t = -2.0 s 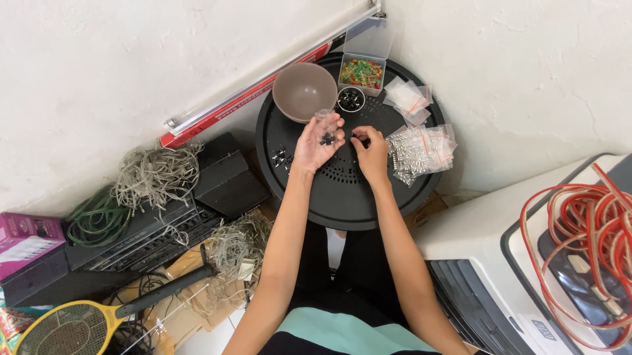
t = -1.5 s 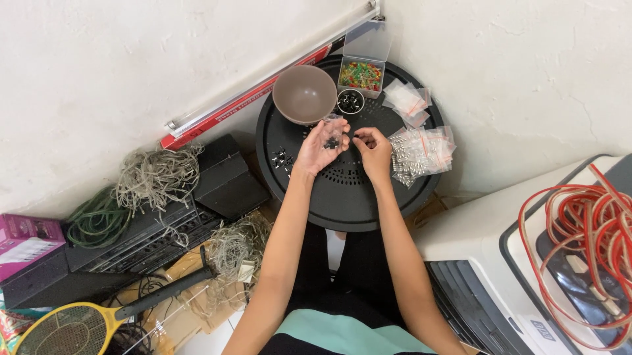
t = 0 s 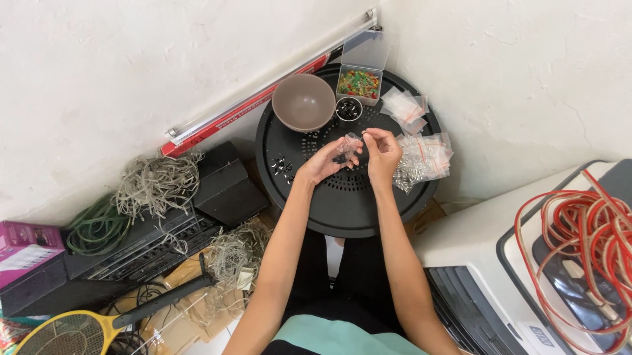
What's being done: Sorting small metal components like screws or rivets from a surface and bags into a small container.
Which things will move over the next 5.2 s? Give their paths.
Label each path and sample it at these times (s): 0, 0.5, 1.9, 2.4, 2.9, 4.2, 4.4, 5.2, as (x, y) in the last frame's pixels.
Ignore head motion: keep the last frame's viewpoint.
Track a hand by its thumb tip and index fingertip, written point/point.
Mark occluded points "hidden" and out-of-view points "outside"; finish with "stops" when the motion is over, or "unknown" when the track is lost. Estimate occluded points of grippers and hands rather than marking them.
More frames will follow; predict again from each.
small clear zip bag of metal components: (346, 150) (345, 148) (332, 136) (336, 138) (341, 143) (310, 133) (311, 131) (321, 133)
left hand: (342, 136)/(360, 145) (340, 134)/(357, 142) (318, 122)/(344, 122) (325, 123)/(349, 124) (336, 131)/(356, 133) (293, 123)/(319, 116) (293, 121)/(319, 114) (306, 121)/(333, 119)
right hand: (363, 134)/(367, 130) (362, 130)/(356, 127) (347, 144)/(352, 137) (351, 140)/(355, 134) (362, 132)/(367, 127) (353, 134)/(350, 128) (338, 145)/(336, 136) (345, 139)/(348, 130)

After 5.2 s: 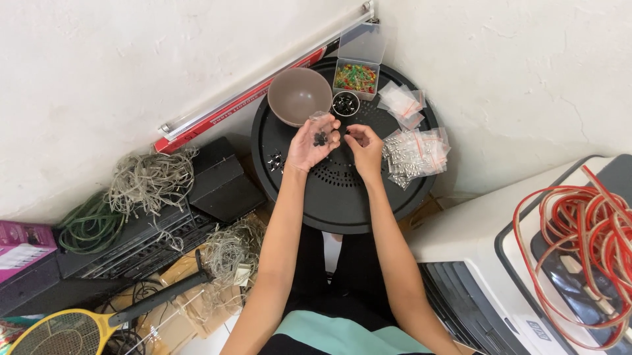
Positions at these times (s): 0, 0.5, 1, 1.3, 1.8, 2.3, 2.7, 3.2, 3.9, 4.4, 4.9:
small clear zip bag of metal components: (320, 130) (321, 130) (321, 130) (321, 130) (322, 131) (324, 132) (326, 134) (328, 134) (337, 140) (341, 146) (341, 146)
left hand: (305, 119)/(332, 116) (306, 119)/(333, 116) (307, 118)/(334, 115) (308, 118)/(335, 116) (309, 118)/(335, 116) (310, 118)/(337, 116) (314, 119)/(341, 119) (318, 119)/(344, 120) (331, 126)/(354, 131) (341, 134)/(357, 139) (345, 135)/(354, 137)
right hand: (344, 136)/(347, 127) (351, 129)/(352, 119) (353, 129)/(354, 121) (353, 128)/(356, 121) (355, 129)/(358, 123) (354, 130)/(358, 123) (354, 129)/(358, 124) (357, 127)/(361, 121) (367, 124)/(369, 125) (355, 132)/(360, 135) (354, 134)/(355, 139)

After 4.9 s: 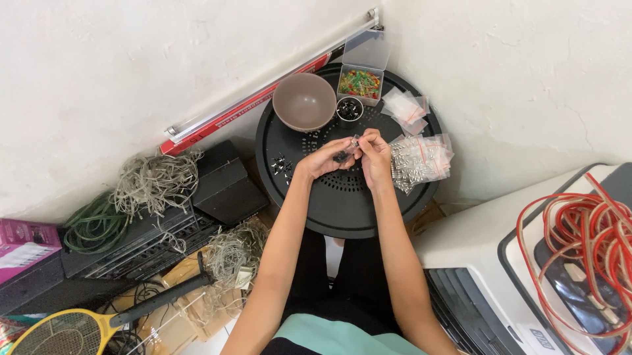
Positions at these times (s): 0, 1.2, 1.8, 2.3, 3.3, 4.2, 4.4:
small clear zip bag of metal components: (346, 151) (334, 141) (323, 133) (345, 144) (349, 147) (355, 138) (353, 141)
left hand: (349, 140)/(359, 142) (329, 126)/(349, 128) (311, 120)/(337, 118) (343, 133)/(358, 135) (346, 133)/(359, 138) (357, 137)/(360, 132) (357, 138)/(358, 130)
right hand: (359, 139)/(360, 143) (376, 127)/(368, 123) (333, 149)/(337, 148) (366, 131)/(379, 128) (357, 136)/(355, 137) (361, 133)/(362, 132) (357, 134)/(360, 132)

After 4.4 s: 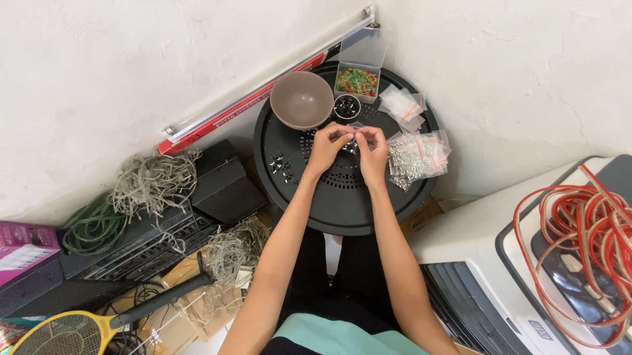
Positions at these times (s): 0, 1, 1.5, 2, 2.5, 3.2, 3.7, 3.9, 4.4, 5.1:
small clear zip bag of metal components: (352, 139) (353, 141) (350, 139) (364, 137) (408, 150) (401, 147) stops
left hand: (355, 136)/(356, 129) (353, 131)/(355, 131) (350, 130)/(352, 131) (362, 137)/(362, 130) (395, 145)/(395, 133) (347, 154)/(346, 154) (281, 157)/(282, 150) (275, 155)/(277, 148) (272, 156)/(260, 154) (328, 156)/(323, 159)
right hand: (355, 132)/(358, 130) (360, 130)/(361, 130) (352, 132)/(355, 130) (371, 131)/(374, 129) (419, 141)/(431, 139) (359, 140)/(362, 132) (299, 166)/(298, 155) (296, 165)/(294, 158) (297, 164)/(296, 164) (347, 148)/(348, 155)

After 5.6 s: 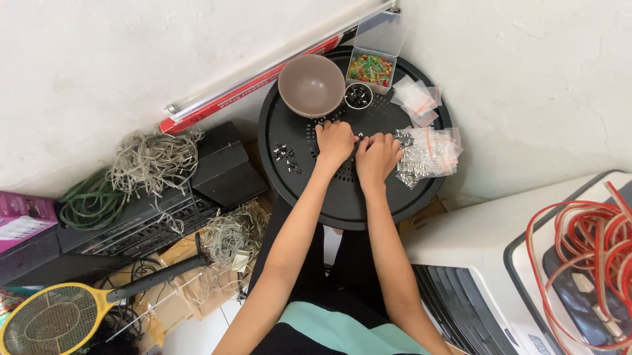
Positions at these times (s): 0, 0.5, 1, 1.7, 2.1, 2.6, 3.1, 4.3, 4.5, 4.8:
left hand: (354, 137)/(348, 142) (357, 138)/(354, 139) (356, 137)/(355, 136) (354, 138)/(353, 138) (307, 143)/(306, 142) (287, 152)/(286, 147) (282, 145)/(282, 148) (301, 136)/(294, 136) (318, 130)/(312, 134) (351, 129)/(345, 135)
right hand: (367, 139)/(370, 146) (368, 138)/(369, 139) (366, 141)/(367, 134) (363, 138)/(364, 131) (322, 150)/(320, 148) (292, 174)/(293, 167) (294, 168)/(294, 165) (302, 157)/(305, 155) (329, 140)/(331, 140) (362, 131)/(365, 130)

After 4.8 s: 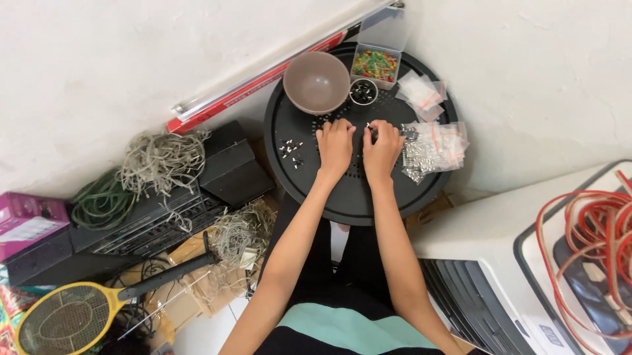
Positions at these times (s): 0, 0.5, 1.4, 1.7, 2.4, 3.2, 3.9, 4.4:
right hand: (367, 128)/(369, 127) (369, 131)/(376, 132) (376, 132)/(376, 132) (376, 129)/(376, 133) (374, 127)/(375, 138) (373, 131)/(373, 131) (374, 132)/(373, 131) (381, 132)/(377, 129)

